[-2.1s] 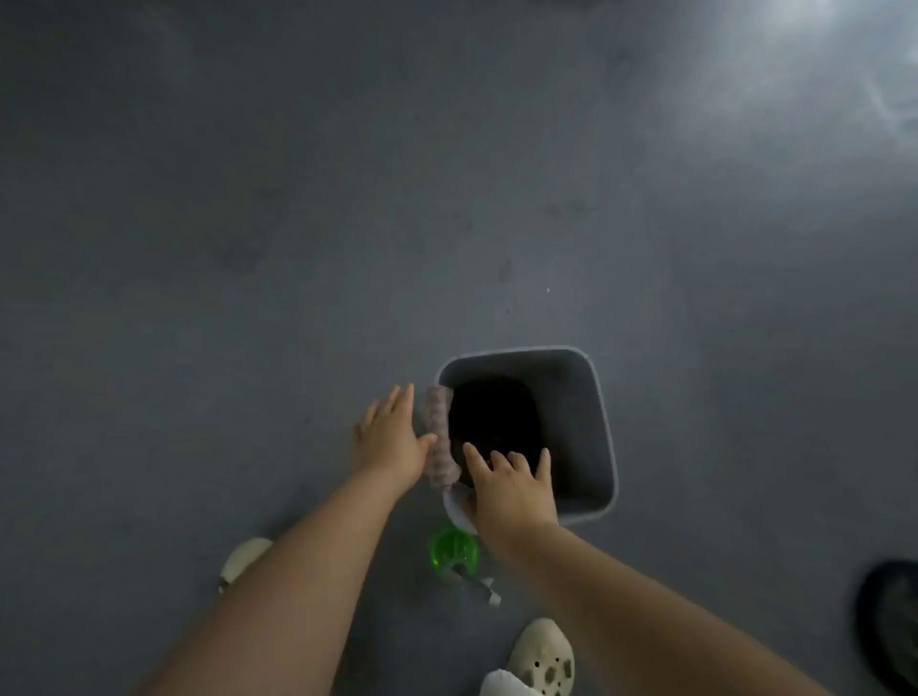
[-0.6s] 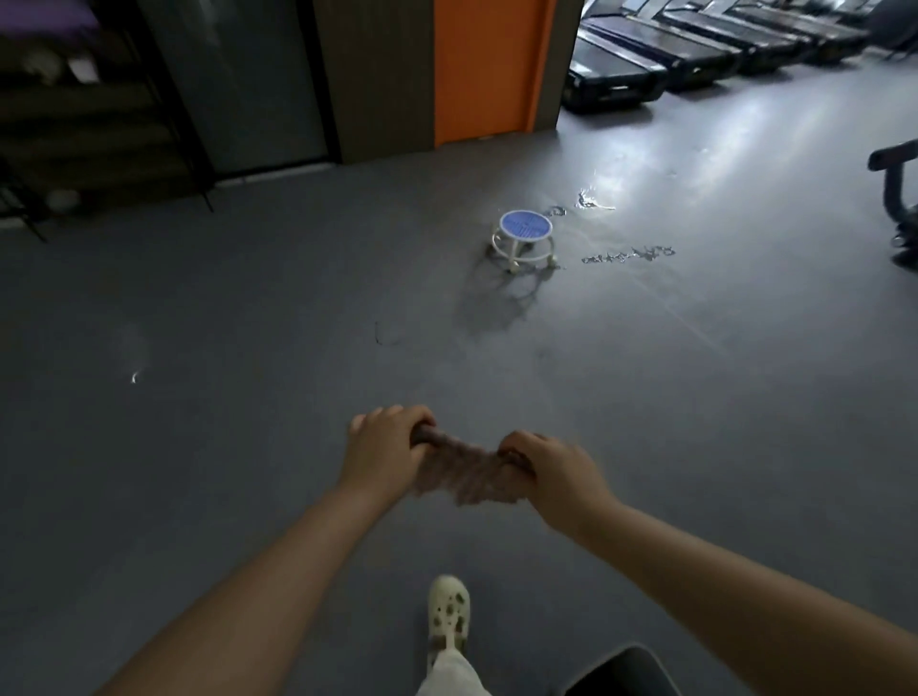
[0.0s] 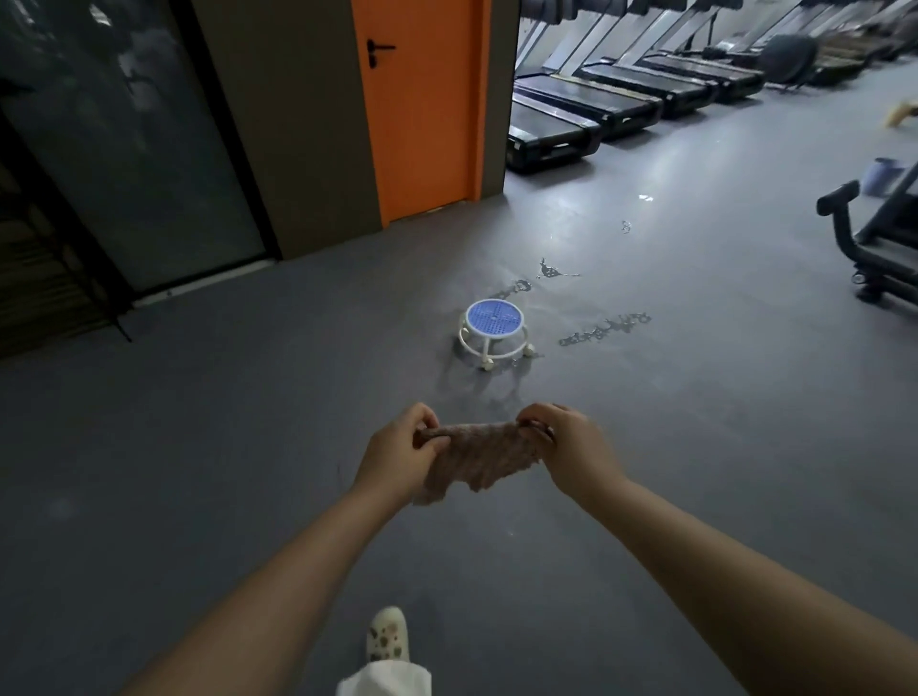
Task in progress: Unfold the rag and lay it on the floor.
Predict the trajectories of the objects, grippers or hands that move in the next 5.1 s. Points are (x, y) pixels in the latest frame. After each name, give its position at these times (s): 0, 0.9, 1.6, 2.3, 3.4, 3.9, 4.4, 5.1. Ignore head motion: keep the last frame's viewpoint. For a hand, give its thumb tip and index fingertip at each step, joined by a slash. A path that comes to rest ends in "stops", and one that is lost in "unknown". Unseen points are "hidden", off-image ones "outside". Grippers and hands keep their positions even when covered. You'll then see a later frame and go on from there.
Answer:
pinkish-brown rag: (480, 453) (527, 198) (530, 167) (581, 166) (564, 264) (555, 257) (547, 254) (542, 264)
left hand: (444, 437)/(434, 437) (503, 197)/(509, 190) (517, 165)/(519, 158) (562, 167)/(566, 156) (553, 258)/(556, 261) (547, 250)/(548, 251) (540, 242)/(540, 244) (538, 256)/(537, 258)
right hand: (525, 426)/(513, 426) (551, 204)/(548, 201) (546, 166)/(546, 170) (595, 163)/(594, 166) (572, 266)/(572, 266) (567, 253)/(567, 254) (559, 250)/(560, 252) (552, 265)/(554, 263)

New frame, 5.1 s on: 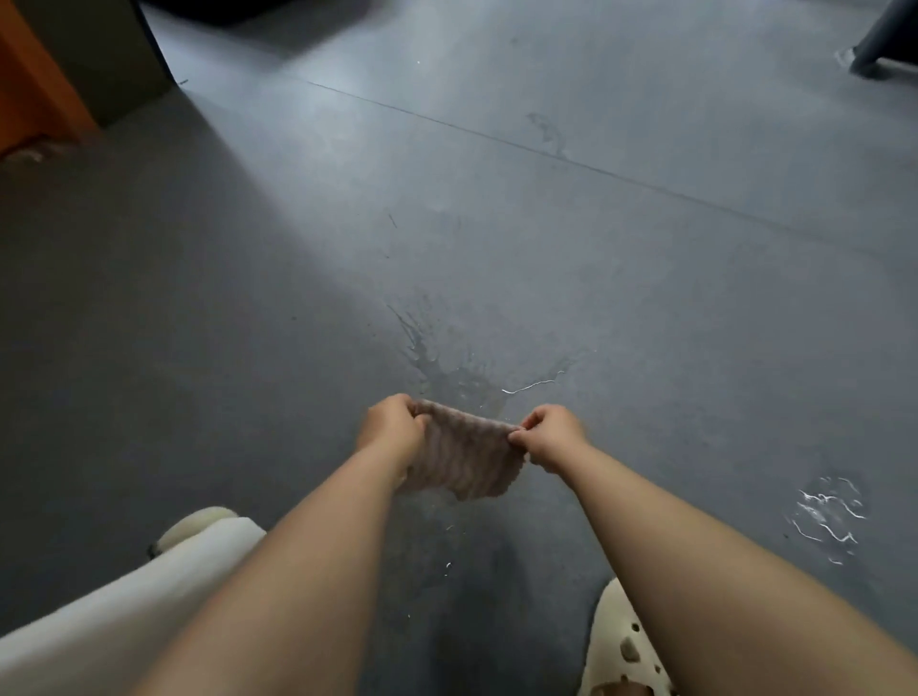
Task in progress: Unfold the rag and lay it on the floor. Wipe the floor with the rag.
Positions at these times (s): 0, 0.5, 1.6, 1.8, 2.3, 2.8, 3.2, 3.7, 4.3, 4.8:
pinkish-brown rag: (462, 452) (477, 374) (487, 388) (452, 443) (457, 365) (370, 359) (354, 346) (374, 344) (373, 366) (323, 292)
left hand: (426, 412)/(422, 415) (410, 410)/(401, 364) (411, 402)/(403, 341) (387, 398)/(394, 341) (370, 381)/(361, 326) (312, 362)/(321, 316) (336, 338)/(315, 331) (366, 367)/(378, 333) (427, 353)/(397, 325) (356, 278)/(321, 257)
right hand: (507, 437)/(517, 438) (512, 362)/(521, 343) (464, 394)/(487, 380) (424, 449)/(450, 431) (429, 369)/(456, 344) (352, 387)/(359, 367) (396, 366)/(411, 372) (441, 357)/(445, 351) (446, 329)/(452, 312) (443, 281)/(457, 262)

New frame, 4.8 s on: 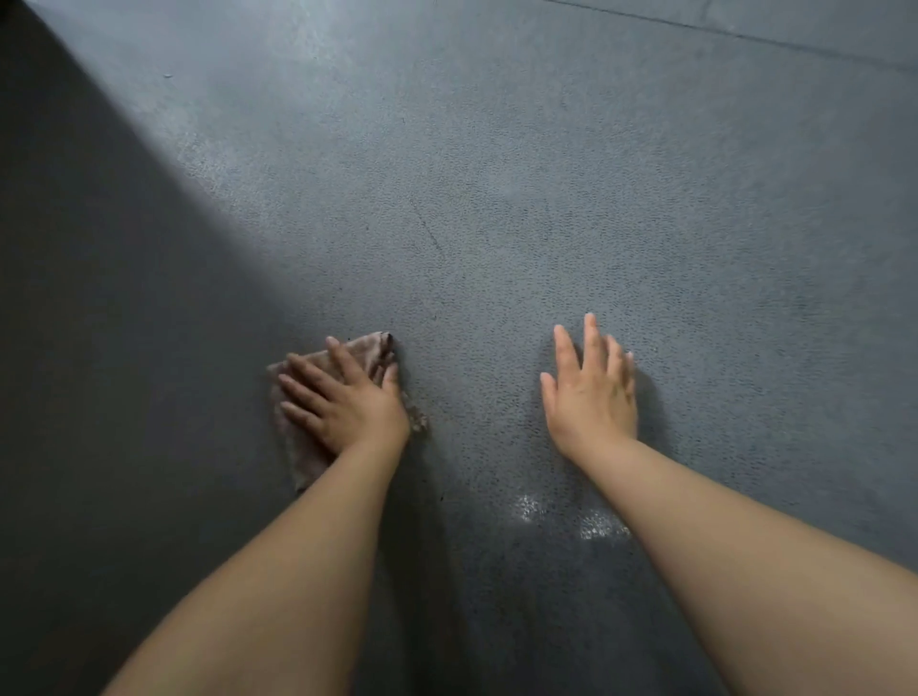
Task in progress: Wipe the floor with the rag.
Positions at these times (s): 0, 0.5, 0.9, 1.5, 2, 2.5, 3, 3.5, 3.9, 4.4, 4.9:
pinkish-brown rag: (340, 406) (366, 272) (550, 251) (331, 273) (566, 368) (309, 423) (600, 492) (617, 345) (598, 271) (880, 339) (576, 285)
left hand: (389, 367)/(323, 338) (408, 240)/(366, 211) (616, 256)/(593, 206) (372, 241)/(318, 223) (629, 395)/(622, 338) (352, 385)/(299, 368) (585, 438)/(589, 401) (543, 422)/(517, 303) stops
right hand: (547, 366)/(565, 317) (561, 349)/(576, 312) (571, 363)/(602, 343) (591, 366)/(622, 318) (654, 411)/(670, 390) (578, 417)/(594, 389) (661, 435)/(677, 415) (560, 351)/(571, 309) (542, 274)/(558, 227) (814, 292)/(891, 296) (523, 298)/(531, 254)

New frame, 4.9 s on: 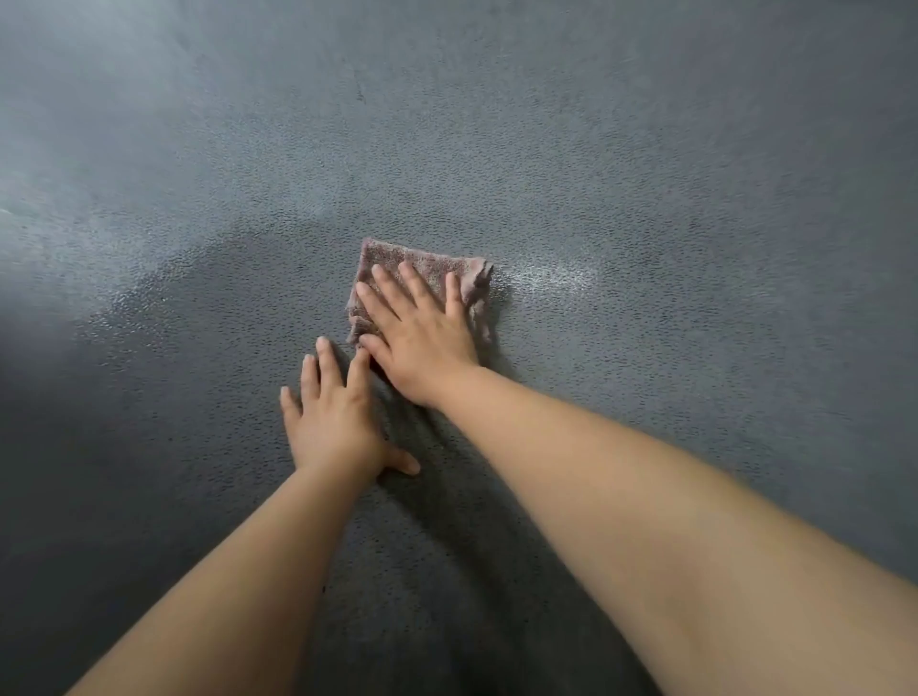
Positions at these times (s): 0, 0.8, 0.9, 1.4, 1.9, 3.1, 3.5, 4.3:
pinkish-brown rag: (419, 301) (710, 438) (609, 462) (366, 511) (221, 402) (599, 437) (656, 530) (657, 496)
left hand: (419, 465)/(355, 334) (403, 576)/(334, 476) (391, 601)/(313, 493) outside/(208, 613) (319, 695)/(213, 609) (352, 673)/(308, 569) outside/(570, 552) (741, 521)/(682, 437)
right hand: (362, 333)/(360, 279) (644, 429)/(678, 396) (543, 472)/(565, 431) (351, 570)/(322, 505) (171, 453)/(160, 393) (559, 474)/(565, 415) (700, 571)/(676, 524) (839, 536)/(804, 493)

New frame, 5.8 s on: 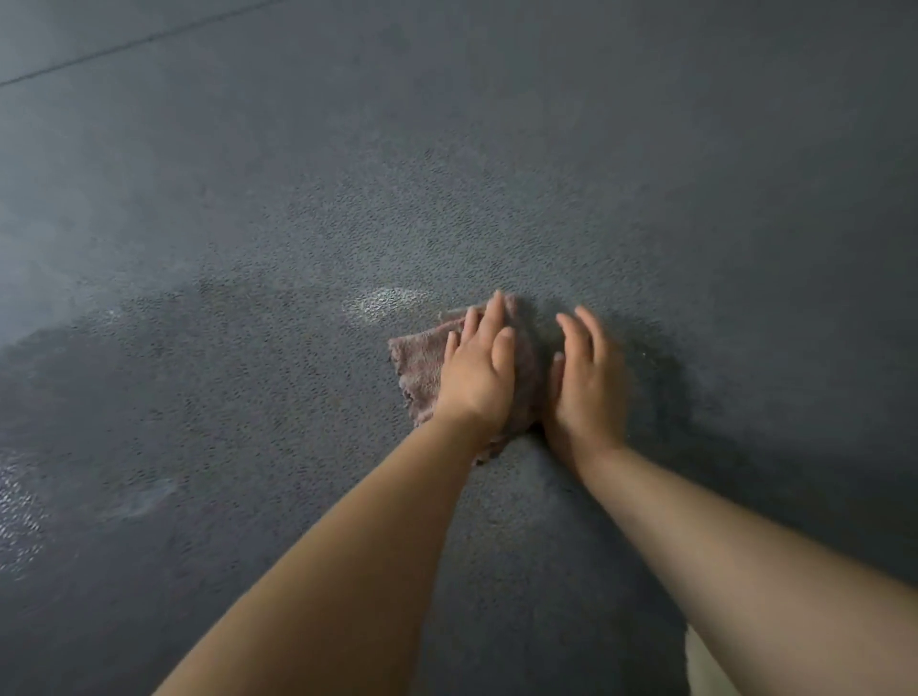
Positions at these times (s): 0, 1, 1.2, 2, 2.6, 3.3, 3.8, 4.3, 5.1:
pinkish-brown rag: (459, 376) (582, 247) (599, 263) (656, 265) (359, 301) (670, 314) (637, 359) (656, 396) (713, 276)
left hand: (511, 323)/(498, 286) (422, 464)/(336, 343) (421, 465)/(335, 344) (420, 466)/(335, 344) (418, 466)/(334, 343) (512, 515)/(462, 417) (598, 592)/(538, 485) (604, 607)/(542, 491) (565, 530)/(508, 423)
right hand: (562, 346)/(559, 321) (541, 237)/(563, 200) (541, 242)/(569, 210) (616, 251)/(642, 219) (329, 325)/(312, 289) (618, 304)/(640, 264) (606, 371)/(604, 320) (608, 411)/(611, 356) (664, 266)/(681, 230)

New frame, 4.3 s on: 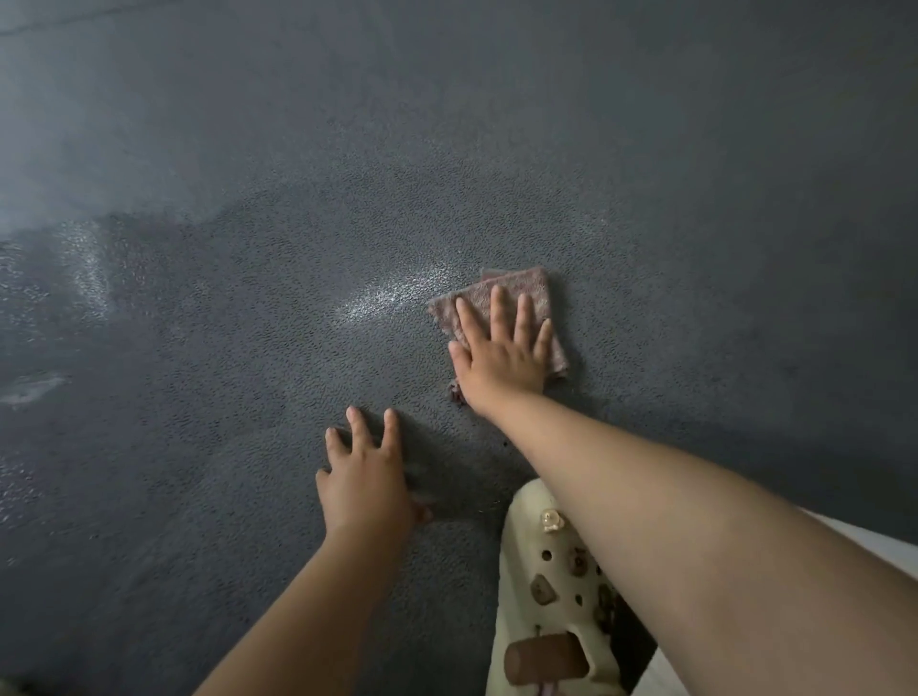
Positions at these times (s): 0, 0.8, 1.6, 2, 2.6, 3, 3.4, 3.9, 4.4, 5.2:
pinkish-brown rag: (498, 327) (563, 234) (244, 454) (355, 367) (424, 417) (430, 478) (446, 478) (452, 408) (450, 412) (517, 410)
left hand: (430, 500)/(387, 400) (404, 434)/(363, 342) (194, 549)/(127, 519) (218, 562)/(173, 507) (292, 611)/(236, 524) (294, 689)/(231, 539) (425, 570)/(381, 445) (393, 382)/(383, 340) (408, 353)/(406, 350) (586, 418)/(545, 362)
right hand: (454, 337)/(462, 292) (521, 223)/(541, 195) (216, 503)/(194, 465) (308, 392)/(311, 342) (416, 418)/(414, 363) (496, 464)/(491, 449) (553, 456)/(548, 430) (517, 372)/(506, 370) (448, 334)/(444, 332) (650, 393)/(636, 376)

